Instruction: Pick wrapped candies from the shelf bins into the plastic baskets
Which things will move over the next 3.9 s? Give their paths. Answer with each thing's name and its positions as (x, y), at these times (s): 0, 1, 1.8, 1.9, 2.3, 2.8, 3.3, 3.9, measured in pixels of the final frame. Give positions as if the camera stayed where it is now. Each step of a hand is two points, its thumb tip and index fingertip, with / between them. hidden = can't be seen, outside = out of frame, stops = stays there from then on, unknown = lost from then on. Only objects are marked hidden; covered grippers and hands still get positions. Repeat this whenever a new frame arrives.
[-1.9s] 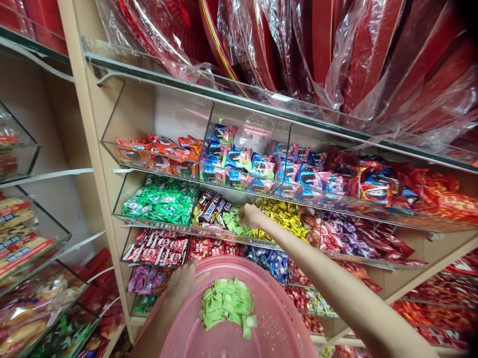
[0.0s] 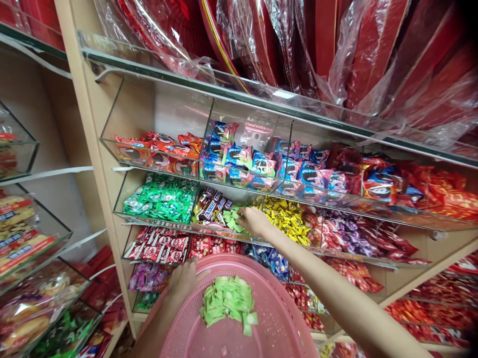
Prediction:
pink plastic basket: (228, 321) (228, 333) (228, 338) (228, 338) (228, 339) stops

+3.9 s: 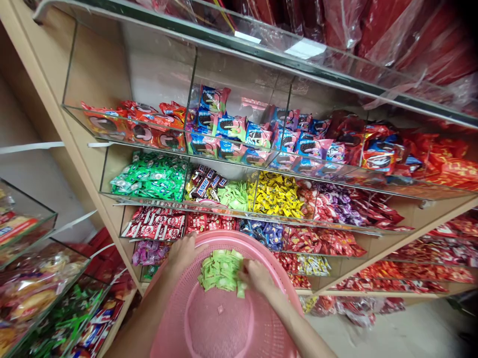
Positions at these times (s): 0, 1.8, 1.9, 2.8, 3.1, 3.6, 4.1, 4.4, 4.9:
right hand: (242, 275)/(242, 276) (246, 296)/(244, 294) unknown

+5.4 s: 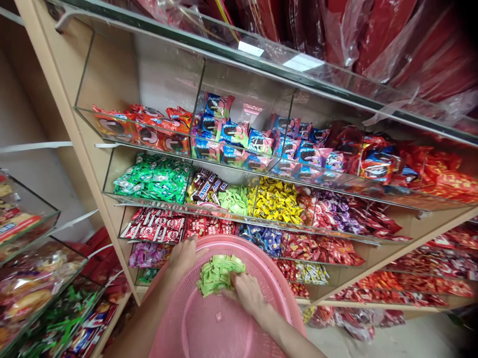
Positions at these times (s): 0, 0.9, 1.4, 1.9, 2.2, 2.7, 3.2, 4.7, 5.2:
handful of light green candies: hidden hidden hidden hidden (238, 197) (238, 200) (238, 201) (238, 279) hidden
right hand: (224, 288)/(231, 280) (228, 216)/(237, 204) (246, 206)/(241, 202) unknown

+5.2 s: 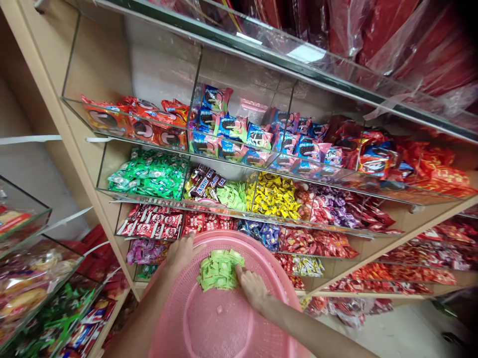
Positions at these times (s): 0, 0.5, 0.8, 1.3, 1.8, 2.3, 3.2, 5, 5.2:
right hand: (247, 279)/(237, 271) (241, 282)/(237, 270) (238, 282)/(238, 269) (239, 280)/(239, 275) (240, 280)/(239, 273) (245, 277)/(241, 277) (240, 296)/(246, 292) (226, 227)/(225, 233) (234, 195)/(224, 194)

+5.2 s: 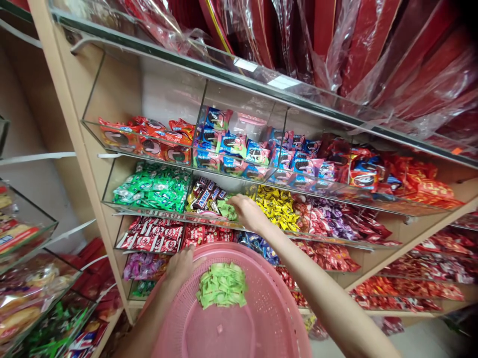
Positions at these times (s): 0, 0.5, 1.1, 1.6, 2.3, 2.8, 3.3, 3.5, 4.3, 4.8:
pink plastic basket: (224, 314) (223, 304) (223, 303) (223, 304) (223, 304) (223, 304) (224, 304) (223, 304) (223, 317) (223, 318)
handful of light green candies: hidden hidden hidden (234, 202) (229, 211) (230, 207) (231, 202) (229, 203) (232, 258) (232, 269)
right hand: (235, 208)/(226, 206) (235, 210)/(220, 209) (241, 201)/(232, 196) (248, 209)/(236, 209) (231, 217)/(224, 210) (231, 213)/(226, 209) (232, 206)/(229, 204) (232, 205)/(229, 204) (238, 262)/(233, 260) (237, 279)/(233, 280)

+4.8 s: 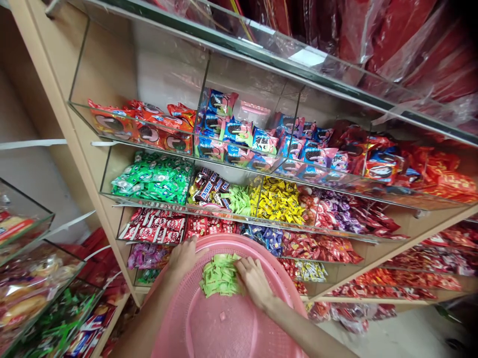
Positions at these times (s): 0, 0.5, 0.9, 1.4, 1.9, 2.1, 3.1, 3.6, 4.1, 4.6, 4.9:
right hand: (240, 271)/(235, 271) (239, 277)/(237, 276) (234, 281)/(237, 276) (240, 274)/(239, 278) (243, 269)/(243, 271) (245, 271)/(243, 272) (239, 275)/(238, 267) (240, 275)/(240, 279) (236, 268)/(238, 267) (240, 196)/(243, 195) (234, 207)/(238, 198)

